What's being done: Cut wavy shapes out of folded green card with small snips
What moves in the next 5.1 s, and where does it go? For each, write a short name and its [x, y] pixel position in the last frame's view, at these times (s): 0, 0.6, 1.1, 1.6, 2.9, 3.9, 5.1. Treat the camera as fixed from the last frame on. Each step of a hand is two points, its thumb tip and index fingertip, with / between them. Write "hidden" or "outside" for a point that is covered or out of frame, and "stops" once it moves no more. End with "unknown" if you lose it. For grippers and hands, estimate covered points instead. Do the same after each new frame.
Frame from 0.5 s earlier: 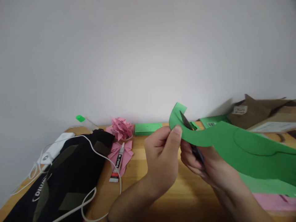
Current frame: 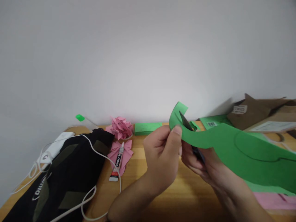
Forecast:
folded green card with wavy edge: [236, 149] [221, 136] [200, 124] [218, 129] [209, 121] [230, 99] [247, 127]
small snips with blue handle: [196, 150] [187, 146] [217, 150] [210, 142] [217, 131] [213, 144] [212, 153]
left hand: [180, 124]/[176, 153] [169, 120]/[171, 147] [163, 110]/[158, 135] [173, 124]/[177, 144] [179, 125]/[175, 144] [165, 118]/[170, 116] [184, 131]/[198, 134]
right hand: [205, 133]/[193, 159] [187, 134]/[180, 156] [224, 129]/[215, 148] [187, 132]/[202, 156] [196, 130]/[221, 147] [216, 124]/[195, 156] [204, 137]/[191, 159]

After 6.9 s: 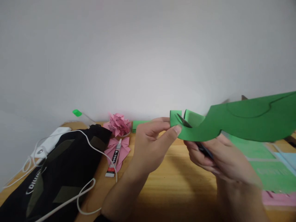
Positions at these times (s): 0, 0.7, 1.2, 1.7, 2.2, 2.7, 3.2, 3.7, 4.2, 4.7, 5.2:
left hand: [181, 125]/[187, 137] [182, 126]/[188, 139] [183, 126]/[191, 134] [183, 125]/[193, 134] [184, 126]/[195, 133] [183, 125]/[195, 132] [183, 125]/[194, 133] [183, 125]/[194, 131] [183, 124]/[195, 131] [186, 125]/[196, 135] [187, 127]/[197, 134]
right hand: [192, 130]/[199, 158] [192, 130]/[205, 160] [189, 128]/[196, 154] [193, 126]/[197, 154] [191, 129]/[197, 156] [188, 125]/[190, 150] [190, 127]/[196, 154] [189, 125]/[194, 152] [189, 126]/[193, 154] [192, 126]/[191, 153] [194, 126]/[196, 154]

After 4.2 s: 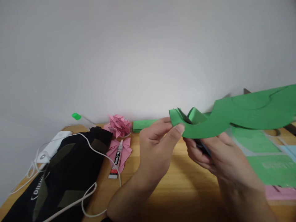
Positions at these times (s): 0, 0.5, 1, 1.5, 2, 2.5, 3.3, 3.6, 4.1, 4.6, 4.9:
folded green card with wavy edge: [231, 112] [234, 111] [239, 116] [242, 120] [239, 117] [237, 115] [235, 111] [233, 111] [233, 108] [229, 107] [229, 106]
small snips with blue handle: [199, 144] [202, 144] [204, 146] [207, 148] [204, 147] [203, 147] [201, 146] [200, 145] [198, 145] [196, 146] [196, 146]
left hand: [184, 123]/[197, 130] [186, 124]/[198, 134] [188, 126]/[199, 133] [189, 127]/[200, 130] [189, 126]/[200, 135] [187, 126]/[197, 137] [187, 126]/[199, 137] [187, 126]/[197, 134] [186, 126]/[199, 136] [185, 127]/[195, 136] [186, 127]/[196, 135]
right hand: [190, 125]/[196, 154] [193, 125]/[194, 153] [196, 124]/[199, 154] [198, 125]/[208, 160] [191, 127]/[192, 151] [191, 127]/[195, 154] [193, 126]/[202, 158] [192, 124]/[199, 156] [189, 126]/[195, 155] [186, 126]/[198, 158] [190, 126]/[197, 158]

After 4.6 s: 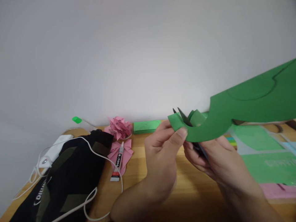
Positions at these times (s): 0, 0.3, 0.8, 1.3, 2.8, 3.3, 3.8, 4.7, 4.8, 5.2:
small snips with blue handle: [197, 147] [197, 146] [195, 146] [195, 146] hidden [190, 135] [200, 147] [229, 179] [230, 183] [224, 181]
left hand: [185, 128]/[196, 137] [186, 128]/[197, 137] [187, 128]/[198, 138] [187, 127]/[197, 137] [202, 138]/[214, 144] [199, 137]/[207, 141] [200, 135]/[210, 149] [240, 167]/outside [245, 172]/outside [239, 175]/[239, 213]

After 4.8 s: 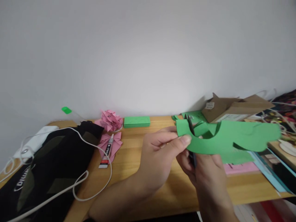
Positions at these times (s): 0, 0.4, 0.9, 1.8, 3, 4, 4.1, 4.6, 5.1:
folded green card with wavy edge: [231, 136] [220, 141] [200, 128] [170, 159] [159, 168] [148, 156] stops
small snips with blue handle: [192, 155] [191, 157] [182, 146] [187, 160] [181, 169] stops
small green card offcut: hidden hidden [192, 142] [192, 142] [171, 142] [209, 168] [244, 181] outside [233, 139]
green pack of coloured paper: [231, 155] [231, 155] [231, 155] [231, 155] [231, 155] [231, 155] [231, 155] [232, 145] [239, 125]
left hand: [190, 134]/[192, 162] [191, 140]/[187, 161] [171, 135]/[171, 140] [152, 158]/[153, 164] [145, 162]/[142, 171] [186, 153]/[185, 151] [202, 161]/[200, 155] [217, 162]/[217, 154] [220, 116]/[215, 116]
right hand: [187, 136]/[189, 156] [185, 142]/[190, 167] [181, 137]/[176, 152] [183, 150]/[185, 162] [173, 147]/[174, 144] [207, 160]/[202, 162] [243, 177]/[235, 175] outside/[294, 203] [224, 136]/[224, 136]

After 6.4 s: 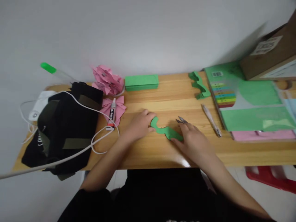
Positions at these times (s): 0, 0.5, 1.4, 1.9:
folded green card with wavy edge: [167, 131] [167, 132] [165, 145] [169, 144]
left hand: [153, 130]/[156, 119] [153, 131]/[155, 120] [165, 143]/[156, 149] [156, 144]/[156, 144]
right hand: [176, 135]/[176, 125] [172, 136]/[172, 132] [180, 138]/[175, 124] [179, 144]/[178, 143]

